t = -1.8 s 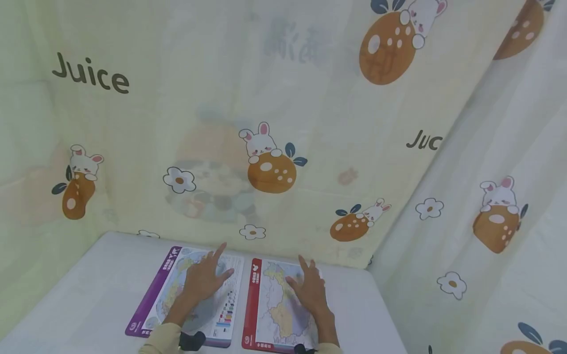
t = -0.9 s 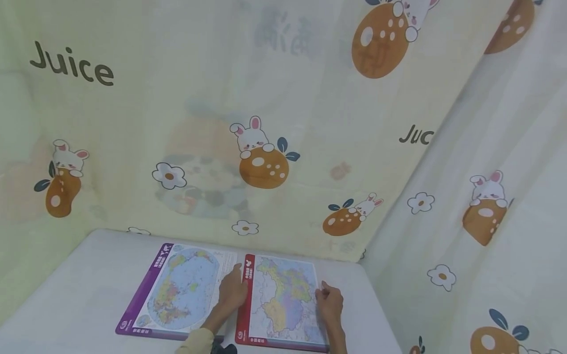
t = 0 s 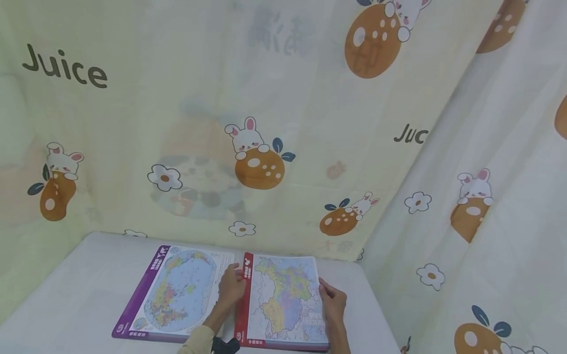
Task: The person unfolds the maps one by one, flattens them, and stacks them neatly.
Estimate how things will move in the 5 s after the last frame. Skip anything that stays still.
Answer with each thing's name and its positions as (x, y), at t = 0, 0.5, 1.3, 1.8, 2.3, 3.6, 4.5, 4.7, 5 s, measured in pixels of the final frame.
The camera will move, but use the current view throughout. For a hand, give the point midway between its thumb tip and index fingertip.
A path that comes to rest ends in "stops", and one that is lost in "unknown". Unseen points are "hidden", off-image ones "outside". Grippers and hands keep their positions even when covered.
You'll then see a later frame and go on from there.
red-edged folding China map: (282, 299) (281, 299) (281, 298) (286, 293) (283, 290) (279, 288) (276, 289) stops
left hand: (253, 268) (256, 269) (255, 269) (254, 265) (245, 263) (210, 257) (194, 257) (191, 256) (189, 256)
right hand: (328, 278) (326, 278) (327, 278) (333, 275) (341, 270) (360, 272) (366, 281) (368, 282) (370, 284)

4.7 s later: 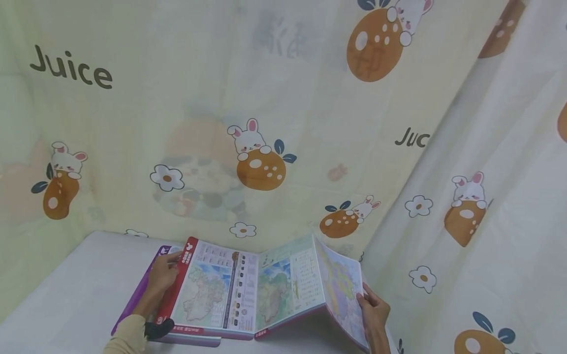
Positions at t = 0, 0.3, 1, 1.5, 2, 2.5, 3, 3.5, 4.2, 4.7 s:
red-edged folding China map: (275, 291) (273, 292) (270, 295) (266, 297) (265, 298) (266, 299) (265, 298) (265, 293) stops
purple-edged folding world map: (142, 291) (142, 291) (142, 291) (142, 291) (142, 291) (142, 291) (142, 291) (142, 291) (142, 291) (157, 268)
left hand: (192, 257) (189, 256) (182, 254) (177, 255) (177, 256) (177, 257) (177, 258) (170, 258) (172, 249) (177, 251)
right hand: (368, 285) (370, 287) (374, 293) (374, 292) (374, 291) (374, 291) (376, 294) (377, 285) (260, 299) (255, 305)

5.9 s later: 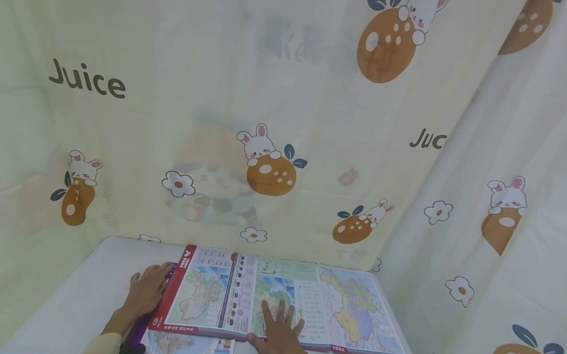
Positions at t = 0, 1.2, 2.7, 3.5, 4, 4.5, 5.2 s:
purple-edged folding world map: (173, 339) (176, 341) (182, 341) (186, 341) (194, 334) (203, 327) (233, 304)
left hand: (183, 269) (165, 296) (157, 316) (143, 333) unknown
right hand: (266, 311) (259, 328) unknown

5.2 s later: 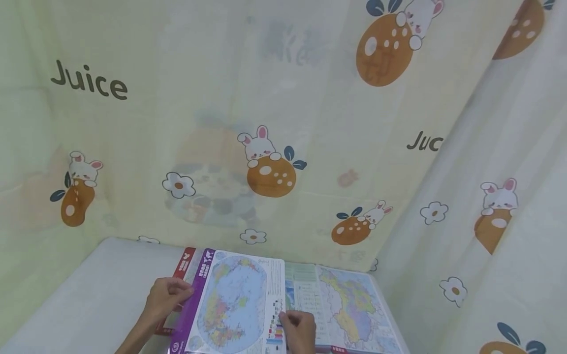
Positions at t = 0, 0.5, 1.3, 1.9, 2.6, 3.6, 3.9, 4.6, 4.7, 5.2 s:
purple-edged folding world map: (232, 305) (242, 300) (245, 296) (246, 293) (247, 294) (256, 290) (262, 291) (268, 291) (268, 291) (272, 293)
left hand: (205, 287) (216, 281) (220, 278) (220, 278) (220, 279) (220, 280) (219, 280) (213, 278) (212, 278) (208, 278)
right hand: (290, 309) (295, 299) (297, 293) (297, 288) (298, 288) (307, 285) (314, 285) (331, 286) (334, 287) (346, 288)

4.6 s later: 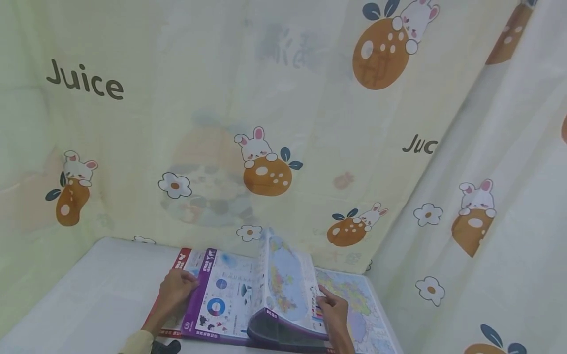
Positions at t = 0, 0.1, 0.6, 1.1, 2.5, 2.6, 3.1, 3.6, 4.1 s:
left hand: (209, 279) (208, 278) (204, 278) (197, 278) (180, 277) (180, 277) (178, 278) stops
right hand: (327, 287) (330, 288) (341, 290) (352, 292) (373, 301) (374, 301) (380, 304) (386, 308) (389, 308)

